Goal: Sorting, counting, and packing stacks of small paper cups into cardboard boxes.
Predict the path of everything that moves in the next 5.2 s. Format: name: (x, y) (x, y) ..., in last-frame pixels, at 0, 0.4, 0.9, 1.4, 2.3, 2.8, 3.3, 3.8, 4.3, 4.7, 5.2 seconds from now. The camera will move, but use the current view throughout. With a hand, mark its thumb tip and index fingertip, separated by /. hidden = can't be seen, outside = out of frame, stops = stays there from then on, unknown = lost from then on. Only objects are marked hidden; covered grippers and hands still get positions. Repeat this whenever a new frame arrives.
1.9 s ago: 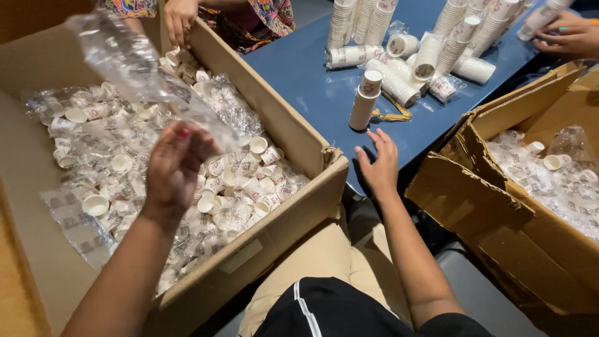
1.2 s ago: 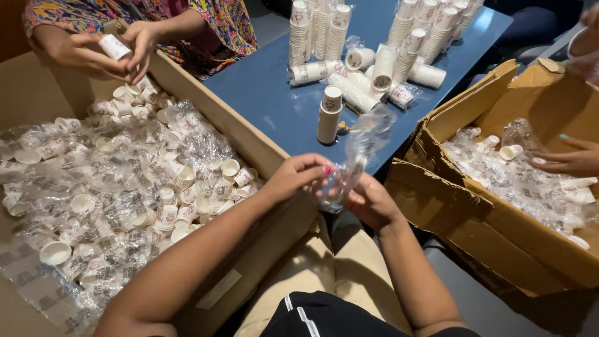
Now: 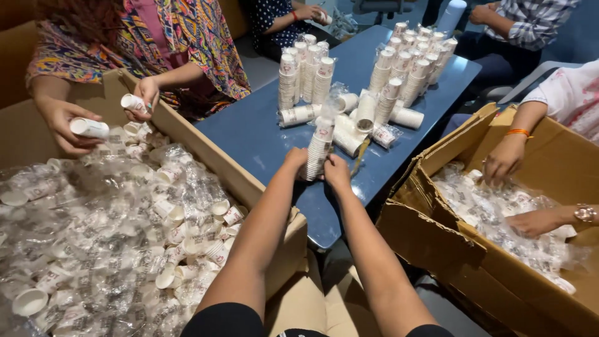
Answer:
clear plastic sleeve: (321, 139) (286, 90) (295, 111) (287, 117) (293, 151) (313, 203) (321, 189) (339, 180) (366, 173) (349, 102) (288, 142)
tall stack of paper cups: (318, 150) (288, 105) (297, 112) (290, 117) (295, 151) (314, 203) (321, 189) (339, 180) (368, 173) (350, 104) (288, 142)
left hand: (309, 149)/(303, 156) (274, 117)/(282, 119) (277, 118)/(282, 120) (282, 123)/(285, 127) (293, 130)/(298, 131) (320, 161)/(318, 156) (340, 172)/(334, 158) (317, 149)/(317, 154) (339, 162)/(345, 167) (235, 249)/(232, 233) (76, 268)/(40, 240)
right hand: (326, 160)/(318, 158) (323, 96)/(330, 81) (309, 120)/(301, 122) (311, 132)/(307, 131) (310, 141)/(308, 138) (310, 169)/(305, 149) (345, 145)/(343, 145) (361, 150)/(343, 150) (336, 183)/(342, 175) (336, 122)/(358, 131) (196, 182)/(195, 162)

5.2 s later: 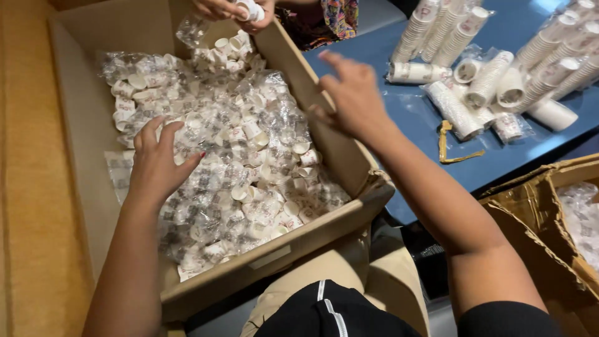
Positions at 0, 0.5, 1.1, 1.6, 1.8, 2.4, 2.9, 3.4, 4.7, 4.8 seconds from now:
short stack of paper cups: hidden hidden hidden hidden hidden hidden hidden (244, 202) (229, 155) (231, 155)
left hand: (199, 157)/(179, 123) (218, 147)/(198, 112) (232, 190)/(227, 189) (237, 197)/(213, 169) (243, 166)/(226, 159) (230, 171)/(213, 177) (242, 217)/(232, 185) (236, 229)/(242, 190) (236, 162)/(222, 142) (236, 160)/(221, 140)
right hand: (316, 111)/(322, 89) (257, 242)/(234, 235) (272, 134)/(263, 132) (258, 175)/(228, 164) (246, 234)/(230, 229) (263, 198)/(279, 186) (288, 230)/(269, 211) (278, 223)/(261, 213) (256, 133)/(248, 118) (256, 113)/(251, 100)

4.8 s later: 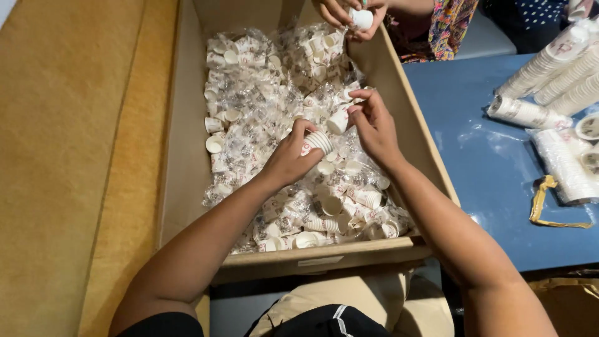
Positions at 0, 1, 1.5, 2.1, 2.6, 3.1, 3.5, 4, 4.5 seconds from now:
short stack of paper cups: (316, 144) (320, 152) (324, 158) (306, 149) (312, 162) (309, 147) (306, 144) (310, 136) (320, 149)
left hand: (320, 150)/(311, 128) (334, 161)/(331, 135) (339, 172)/(332, 142) (319, 161)/(310, 126) (324, 179)/(332, 144) (328, 156)/(317, 133) (326, 156)/(309, 117) (331, 146)/(316, 120) (338, 163)/(329, 130)
right hand: (352, 109)/(351, 95) (333, 197)/(328, 195) (326, 182)/(321, 174) (338, 158)/(336, 154) (321, 156)/(317, 150) (330, 205)/(328, 205) (343, 126)/(346, 109) (303, 218)/(293, 211) (292, 240)/(269, 231)

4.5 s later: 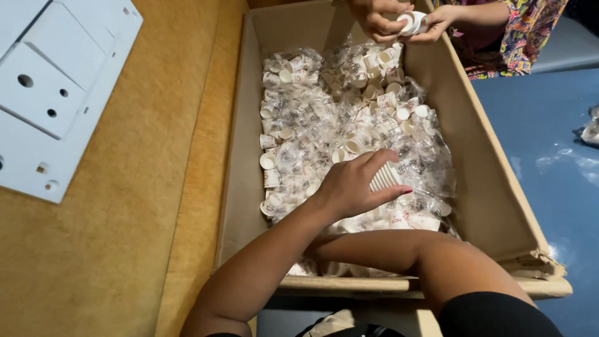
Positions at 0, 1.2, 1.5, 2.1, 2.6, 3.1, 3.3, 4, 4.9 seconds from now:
short stack of paper cups: (384, 178) (381, 179) (384, 183) (376, 183) (373, 182) (364, 176) (372, 178) (370, 170) (374, 176)
small paper cup printed HOT: hidden hidden hidden hidden (399, 186) (397, 153) (383, 170) (379, 159) hidden
left hand: (404, 194)/(394, 157) (401, 192)/(390, 164) (404, 196)/(392, 166) (394, 196)/(384, 170) (390, 193)/(379, 166) (385, 190)/(367, 146) (381, 194)/(375, 154) (382, 185)/(378, 141) (390, 188)/(378, 156)
right hand: (342, 265)/(318, 252) (422, 254)/(393, 219) (400, 268)/(374, 249) (396, 216)/(392, 215) (404, 204)/(396, 179) (392, 174)/(389, 162) (382, 189)/(381, 179) (385, 173)/(382, 177) (424, 173)/(420, 159)

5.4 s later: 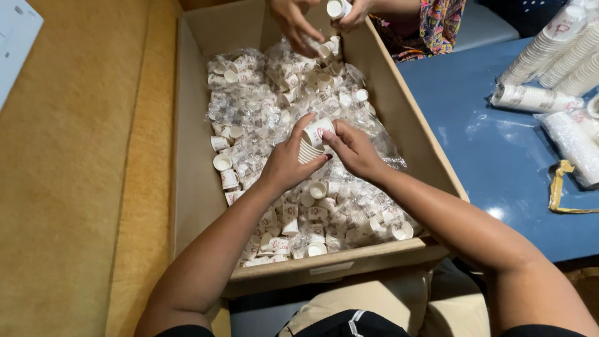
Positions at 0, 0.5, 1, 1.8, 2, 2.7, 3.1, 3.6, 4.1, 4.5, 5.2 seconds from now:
short stack of paper cups: (310, 151) (325, 154) (337, 197) (324, 171) (321, 165) (315, 154) (310, 157) (332, 160) (329, 163) (323, 163) (326, 160)
left hand: (327, 159)/(310, 112) (342, 160)/(329, 141) (343, 213)/(347, 186) (334, 183)/(328, 157) (332, 175)/(325, 149) (327, 160)/(316, 117) (325, 165)/(320, 127) (346, 166)/(331, 148) (340, 169)/(327, 152) (335, 170)/(320, 151) (337, 166)/(331, 122)
right hand: (326, 134)/(326, 137) (318, 217)/(311, 216) (344, 226)/(331, 223) (321, 202)/(321, 199) (325, 177)/(326, 168) (332, 130)/(329, 144) (319, 149)/(323, 161) (346, 241)/(317, 230) (339, 228)/(330, 218) (343, 198)/(345, 192) (332, 134)/(325, 146)

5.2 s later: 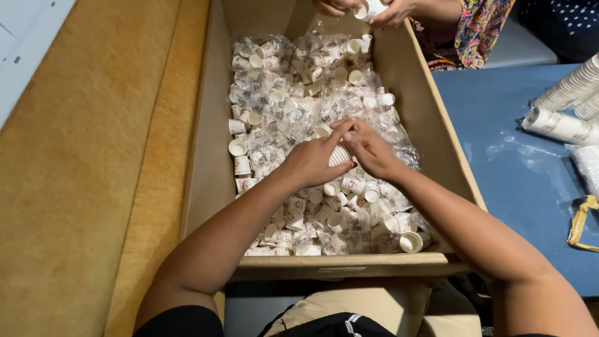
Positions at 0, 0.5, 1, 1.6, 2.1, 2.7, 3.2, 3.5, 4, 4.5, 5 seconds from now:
short stack of paper cups: (339, 156) (354, 158) (345, 157) (344, 161) (343, 160) (342, 158) (340, 154) (340, 157) (340, 156) (334, 155) (332, 150)
left hand: (349, 164)/(349, 118) (366, 166)/(358, 144) (355, 165)/(347, 142) (351, 170)/(345, 146) (351, 169)/(344, 144) (350, 167)/(344, 147) (349, 163)/(340, 144) (348, 164)/(340, 142) (348, 165)/(340, 142) (346, 162)/(336, 119) (342, 157)/(336, 111)
right hand: (349, 130)/(339, 142) (342, 231)/(333, 228) (350, 210)/(341, 197) (357, 191)/(347, 185) (358, 192)/(357, 183) (362, 187)/(360, 168) (357, 169)/(348, 146) (362, 177)/(351, 158) (360, 160)/(359, 156) (365, 129)/(372, 114) (358, 126)/(370, 109)

